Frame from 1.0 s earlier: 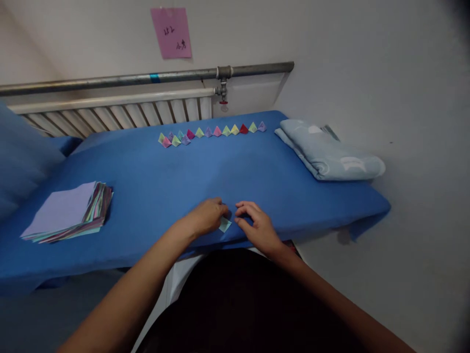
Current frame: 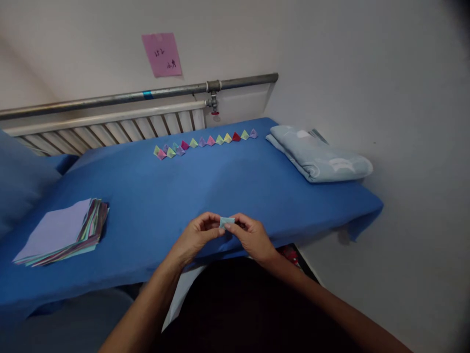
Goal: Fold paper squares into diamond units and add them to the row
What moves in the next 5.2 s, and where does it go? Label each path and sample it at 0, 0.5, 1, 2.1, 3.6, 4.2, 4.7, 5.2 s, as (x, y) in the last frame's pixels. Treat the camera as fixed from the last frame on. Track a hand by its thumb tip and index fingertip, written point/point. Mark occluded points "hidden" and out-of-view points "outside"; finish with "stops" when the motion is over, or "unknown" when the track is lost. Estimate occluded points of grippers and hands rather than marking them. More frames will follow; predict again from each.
light blue folded paper diamond: (227, 223) (223, 223) (223, 224) (221, 236) stops
left hand: (225, 229)/(221, 223) (218, 224)/(220, 226) (216, 226)/(217, 229) (217, 242)/(220, 240) (216, 230)/(213, 237) (216, 238)/(222, 234) (210, 248)/(222, 235) (207, 252)/(219, 239)
right hand: (226, 224)/(225, 227) (225, 223)/(225, 229) (224, 225)/(222, 228) (228, 240)/(224, 238) (226, 230)/(228, 235) stops

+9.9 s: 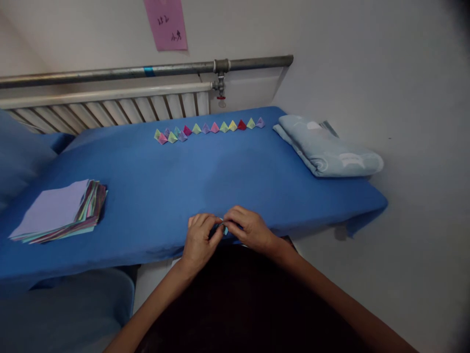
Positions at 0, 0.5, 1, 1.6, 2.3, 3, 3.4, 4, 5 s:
light blue folded paper diamond: (224, 227) (224, 223) (221, 220) (218, 217) (217, 225) (220, 226) (222, 227) (212, 214) (220, 224)
left hand: (222, 224)/(222, 223) (216, 222)/(218, 221) (222, 221)/(218, 214) (212, 214)/(212, 209) (214, 217)/(218, 214) (216, 217)/(218, 221) (218, 218)/(219, 224) (210, 207)/(207, 208) (218, 221)/(222, 216)
right hand: (227, 222)/(223, 224) (233, 216)/(231, 221) (233, 217)/(229, 220) (230, 220)/(226, 224) (221, 219)/(217, 220) (222, 217)/(221, 222) (224, 217)/(222, 222) (219, 224)/(217, 217) (228, 215)/(222, 212)

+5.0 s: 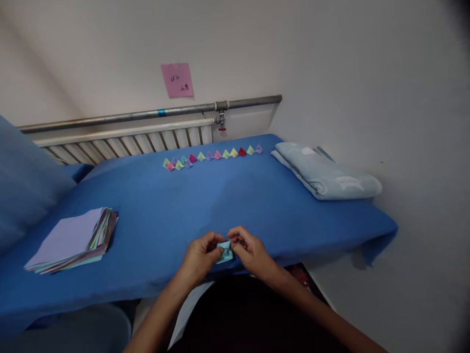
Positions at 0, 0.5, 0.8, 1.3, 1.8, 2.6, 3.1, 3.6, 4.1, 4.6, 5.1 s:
light blue folded paper diamond: (225, 252) (227, 245) (229, 249) (227, 250) (226, 251) (221, 211) stops
left hand: (223, 249)/(226, 244) (223, 239)/(223, 242) (223, 240)/(228, 240) (223, 240)/(228, 240) (223, 238)/(226, 240) (205, 212)/(205, 208) (211, 210)/(214, 211) (214, 214)/(222, 211) (217, 215)/(221, 213) stops
right hand: (232, 242)/(227, 239) (231, 241)/(225, 240) (232, 242)/(226, 243) (231, 242)/(226, 245) (228, 240)/(226, 246) (228, 208)/(228, 210) (239, 211)/(234, 212) (232, 218)/(224, 215) stops

